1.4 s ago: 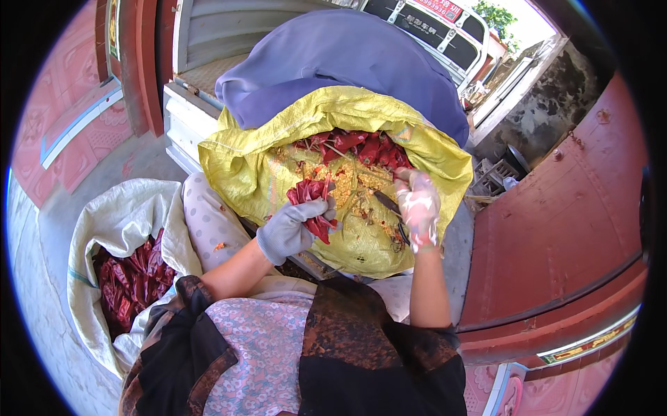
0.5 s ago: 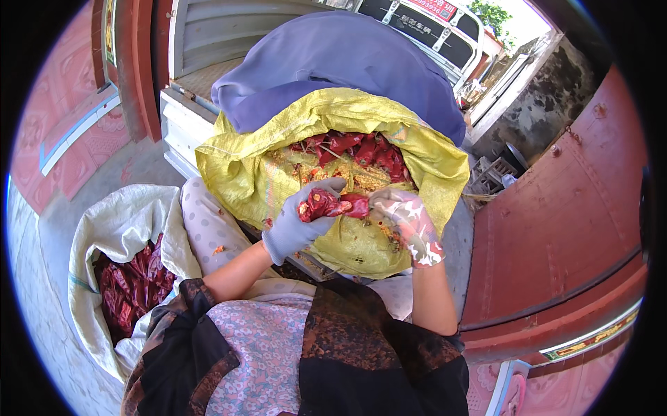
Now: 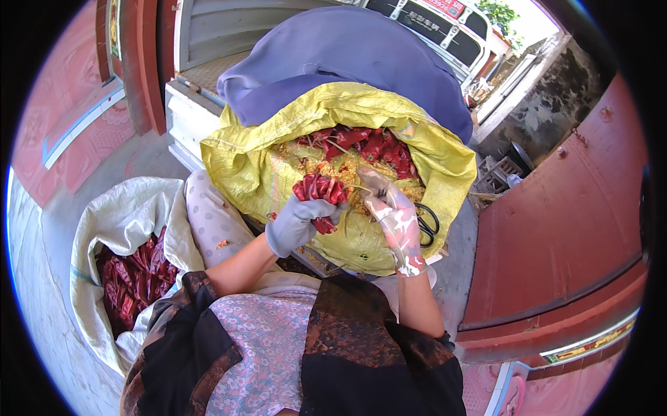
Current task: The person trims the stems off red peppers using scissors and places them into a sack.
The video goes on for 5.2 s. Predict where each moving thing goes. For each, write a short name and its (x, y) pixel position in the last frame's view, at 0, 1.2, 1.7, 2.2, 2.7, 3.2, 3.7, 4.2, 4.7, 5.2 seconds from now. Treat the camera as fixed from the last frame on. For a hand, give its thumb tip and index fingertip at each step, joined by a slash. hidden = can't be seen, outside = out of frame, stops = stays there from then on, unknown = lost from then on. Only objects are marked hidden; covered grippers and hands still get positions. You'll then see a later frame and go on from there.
bunch of dried red peppers: (320, 196) (326, 201) (323, 198) (322, 193) (279, 191) (133, 232) hidden hidden hidden hidden
bunch of dried red peppers: hidden hidden hidden hidden hidden hidden (390, 145) (364, 175) (325, 196) (333, 206)
left hand: (331, 208)/(338, 196) (336, 213)/(337, 217) (339, 200)/(335, 211) (342, 202)/(338, 203) (289, 196)/(288, 198) (141, 233)/(139, 229) (136, 276)/(118, 259) (162, 221)/(151, 206) (329, 210)/(333, 194) (326, 216)/(327, 222)
right hand: (365, 199)/(366, 173) (359, 192)/(358, 187) (360, 188)/(360, 179) (359, 179)/(345, 174) (347, 200)/(340, 193) (374, 155)/(372, 142) (415, 137)/(416, 133) (387, 158)/(388, 153) (339, 192)/(343, 178) (344, 199)/(342, 195)

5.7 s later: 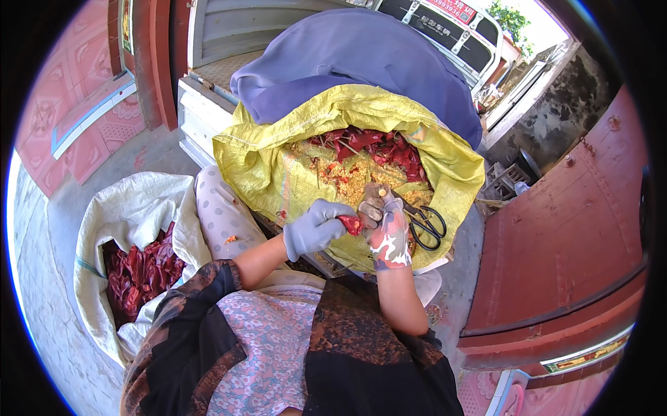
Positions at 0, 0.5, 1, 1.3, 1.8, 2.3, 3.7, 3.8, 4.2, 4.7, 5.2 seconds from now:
black-handled scissors: (419, 219) (419, 219) (419, 219) (419, 219) (419, 219) (419, 219) (413, 218) (405, 221) (396, 230) (394, 228) (378, 234)
bunch of dried red peppers: (350, 224) (318, 203) (318, 201) (333, 191) (335, 194) (336, 197) (329, 191) (329, 188) (326, 188) (326, 183) (322, 177)
left hand: (341, 227)/(355, 227) (328, 215)/(333, 207) (334, 206)/(336, 209) (349, 210)/(354, 179) (346, 199)/(347, 201) (350, 207)/(348, 208) (336, 193)/(337, 198) (335, 190)/(336, 194) (337, 194)/(334, 190) (339, 193)/(335, 195) (337, 182)/(333, 183)
right hand: (385, 187)/(376, 187) (382, 182)/(380, 177) (389, 162)/(391, 159) (381, 185)/(375, 181) (361, 193)/(367, 171) (358, 198)/(358, 189) (409, 241)/(422, 221) (399, 247)/(416, 223) (385, 257)/(411, 234) (388, 255)/(418, 240) (376, 245)/(384, 249)

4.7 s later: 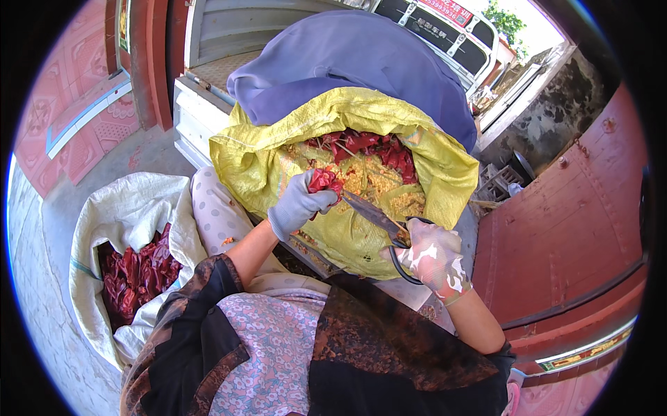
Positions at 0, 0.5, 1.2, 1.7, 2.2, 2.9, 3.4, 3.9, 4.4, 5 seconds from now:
black-handled scissors: (392, 229) (375, 235) (380, 230) (371, 218) (374, 233) (402, 207) (411, 216) stops
bunch of dried red peppers: (324, 184) (320, 178) (318, 189) (323, 197) (329, 202) (302, 211) (301, 215) (296, 200) (322, 189) (319, 197)
left hand: (337, 194)/(332, 196) (335, 184)/(331, 184) (318, 185)/(318, 196) (327, 195)/(327, 207) (336, 201)/(333, 216) (304, 212)/(316, 218) (310, 221)/(330, 207) (306, 205)/(311, 197) (337, 204)/(342, 182) (337, 211)/(335, 195)
right hand: (385, 255)/(415, 240) (373, 246)/(380, 249) (366, 250)/(385, 234) (357, 246)/(389, 224) (365, 252)/(389, 245) (412, 214)/(422, 209) (334, 145)/(342, 118) (370, 153)/(367, 143) (329, 201)/(329, 177) (337, 198)/(336, 189)

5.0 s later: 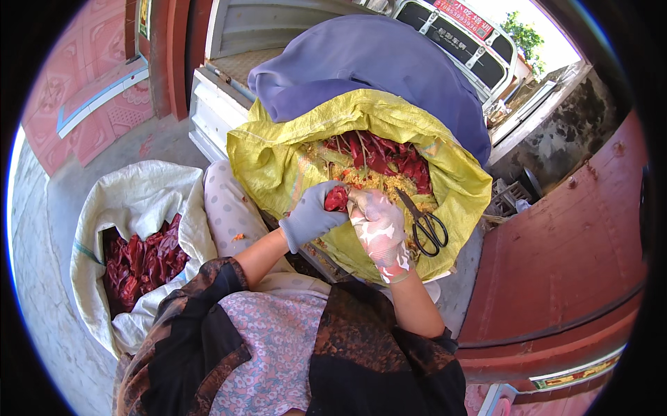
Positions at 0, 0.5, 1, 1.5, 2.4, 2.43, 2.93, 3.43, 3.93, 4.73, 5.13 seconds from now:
bunch of dried red peppers: (337, 200) (347, 204) (346, 198) (325, 201) (339, 197) (339, 198) (340, 205) (341, 200) (319, 196) stops
left hand: (353, 215)/(352, 200) (358, 216)/(357, 208) (361, 209)/(363, 206) (338, 207)/(346, 204) (351, 208)/(356, 195) (353, 208)/(358, 194) (357, 213)/(360, 205) (353, 208)/(357, 200) (333, 198)/(338, 188) (342, 205)/(340, 192) (340, 210)/(343, 194)
right hand: (355, 203)/(354, 194) (371, 196)/(367, 194) (382, 191)/(372, 188) (378, 174)/(379, 158) (379, 182)/(378, 181) (378, 183)/(377, 181) (364, 197)/(363, 193) (372, 189)/(365, 185) (375, 210)/(372, 206) (347, 198)/(348, 188) (360, 194)/(358, 199)

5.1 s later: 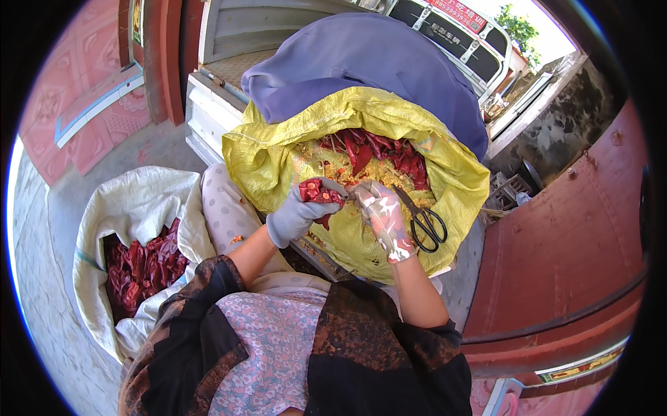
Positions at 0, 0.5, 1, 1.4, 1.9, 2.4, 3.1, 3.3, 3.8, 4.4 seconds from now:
bunch of dried red peppers: (320, 196) (312, 190) (314, 191) (319, 190) (322, 196) (313, 191) (339, 199) (338, 200) (334, 203) (340, 205)
left hand: (337, 208)/(339, 192) (326, 201)/(331, 186) (329, 203)/(333, 186) (336, 200)/(337, 186) (337, 209)/(339, 197) (325, 192)/(332, 182) (346, 205)/(347, 180) (347, 206)/(347, 183) (346, 209)/(353, 185) (356, 217)/(355, 215)
right hand: (357, 192)/(355, 197) (354, 165)/(370, 165) (374, 167)/(375, 166) (343, 201)/(343, 187) (362, 187)/(370, 188) (389, 170)/(392, 173) (348, 228)/(358, 221) (367, 203)/(367, 192) (354, 196)/(356, 191) (362, 196)/(361, 193)

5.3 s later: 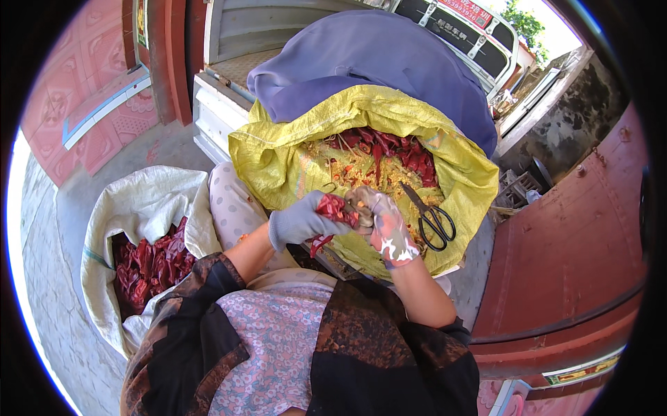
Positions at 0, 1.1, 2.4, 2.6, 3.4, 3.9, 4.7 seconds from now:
dried red peppers: hidden hidden hidden hidden (421, 164) (356, 192) (353, 190)
yellow woven sack: (364, 177) (358, 161) (365, 184) stops
left hand: (345, 234)/(351, 226) (121, 265)/(105, 253) (127, 268)/(108, 260) (123, 270)/(115, 265) (346, 201)/(351, 187) (367, 192)/(374, 181) (364, 200)/(366, 202)
right hand: (363, 190)/(353, 198) (344, 75)/(364, 72) (386, 164)/(386, 147) (387, 168)/(385, 142) (440, 153)/(439, 144) (371, 192)/(373, 173) (370, 211)/(379, 184)

